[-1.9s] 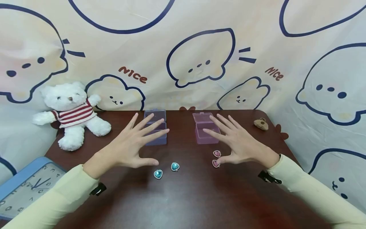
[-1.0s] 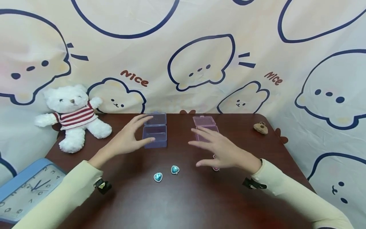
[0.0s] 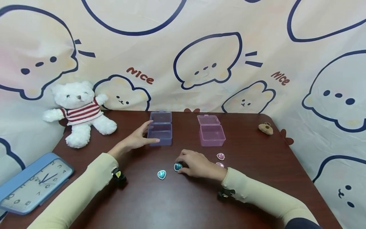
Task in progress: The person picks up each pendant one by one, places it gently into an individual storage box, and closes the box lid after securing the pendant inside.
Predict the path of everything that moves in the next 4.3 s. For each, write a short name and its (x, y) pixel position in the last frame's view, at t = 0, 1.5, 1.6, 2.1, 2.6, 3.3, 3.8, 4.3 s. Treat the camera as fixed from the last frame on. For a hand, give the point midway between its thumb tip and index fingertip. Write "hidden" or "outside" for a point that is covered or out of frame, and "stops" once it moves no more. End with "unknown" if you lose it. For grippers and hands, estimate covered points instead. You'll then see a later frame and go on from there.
blue heart pendant: (178, 167) (164, 136) (164, 134) (160, 128) (157, 129) (154, 132) (155, 135) (157, 140)
right hand: (172, 169) (160, 138) (159, 135) (155, 130) (152, 131) (149, 133) (148, 133) (158, 134)

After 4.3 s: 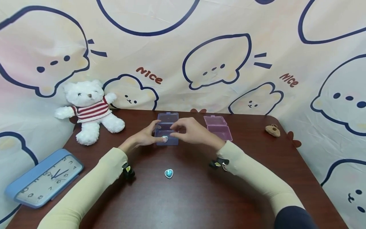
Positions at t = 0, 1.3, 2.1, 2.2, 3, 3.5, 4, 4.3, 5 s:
blue heart pendant: (169, 173) (169, 173) (171, 170) (172, 167) (177, 139) (178, 131) (175, 129) (174, 129) (171, 131)
right hand: (167, 134) (163, 176) (166, 172) (167, 169) (172, 141) (173, 133) (170, 131) stops

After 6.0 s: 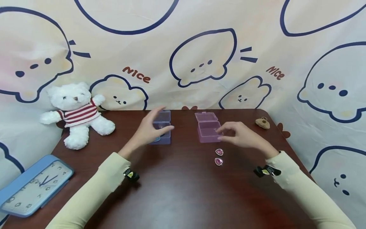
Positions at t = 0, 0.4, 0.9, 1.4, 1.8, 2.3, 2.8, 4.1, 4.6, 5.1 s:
pink heart pendant: (220, 151) (220, 151) (220, 152) (221, 151) (220, 145) (219, 136) (216, 130) (208, 125) (206, 126) (203, 131)
left hand: (167, 117) (198, 126) (201, 126) stops
right hand: (213, 137) (218, 154) (215, 153) (215, 152) (215, 146) (214, 138) (211, 131) (204, 126) (201, 127) (200, 130)

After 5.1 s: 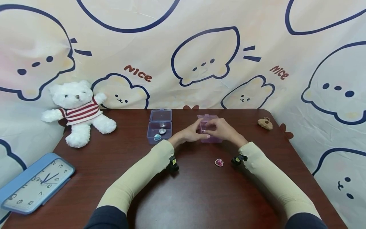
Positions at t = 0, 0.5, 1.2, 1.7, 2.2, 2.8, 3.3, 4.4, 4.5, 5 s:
pink heart pendant: (219, 162) (219, 162) (219, 162) (219, 159) (223, 147) (223, 133) (220, 129) (215, 133) stops
right hand: (201, 129) (213, 132) (212, 162) (213, 161) (217, 147) (218, 134) (215, 130) (212, 129) (212, 128) (218, 117)

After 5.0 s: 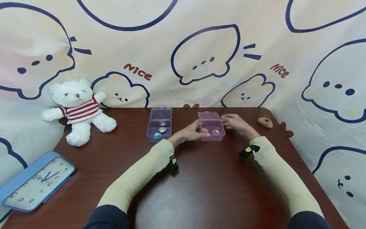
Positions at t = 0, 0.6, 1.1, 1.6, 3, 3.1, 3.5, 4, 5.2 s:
left hand: (203, 125) (203, 126) (202, 125) (203, 125) (203, 125) (204, 124) (203, 124) (167, 112) (150, 127)
right hand: (218, 116) (215, 111) (217, 107) (217, 109) (215, 129) (215, 129) (214, 128) (179, 111) (165, 113)

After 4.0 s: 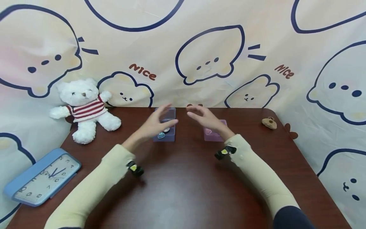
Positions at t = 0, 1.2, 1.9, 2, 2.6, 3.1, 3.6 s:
left hand: (171, 112) (154, 126) stops
right hand: (183, 111) (168, 113) (168, 103) (167, 103) (166, 105) (163, 115) (163, 125)

